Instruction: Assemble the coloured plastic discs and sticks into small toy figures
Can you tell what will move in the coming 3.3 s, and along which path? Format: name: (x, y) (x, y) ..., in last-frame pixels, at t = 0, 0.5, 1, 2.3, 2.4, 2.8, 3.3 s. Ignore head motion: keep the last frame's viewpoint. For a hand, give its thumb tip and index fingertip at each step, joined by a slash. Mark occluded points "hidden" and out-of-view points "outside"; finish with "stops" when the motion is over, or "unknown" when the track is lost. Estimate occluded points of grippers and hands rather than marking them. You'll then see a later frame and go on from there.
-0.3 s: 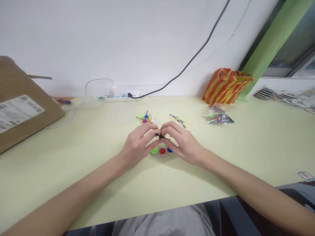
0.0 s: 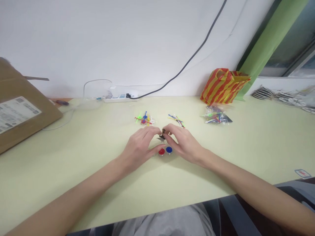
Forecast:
black plastic stick: (163, 134) (163, 135) (165, 134) (177, 115) (177, 115) (177, 116) (179, 117)
black plastic disc piece: (162, 136) (161, 139) (163, 142) stops
left hand: (164, 144)/(163, 136) (161, 141)/(164, 138) (164, 146)/(164, 143) (165, 148)/(164, 145) (165, 148)/(165, 145) (164, 146)/(164, 142) (164, 146)/(163, 142)
right hand: (166, 136)/(163, 138) (165, 139)/(165, 141) (162, 138)/(166, 139) (186, 116)/(181, 115) (185, 117)/(180, 115) (180, 118)/(182, 126) (184, 118)/(184, 125)

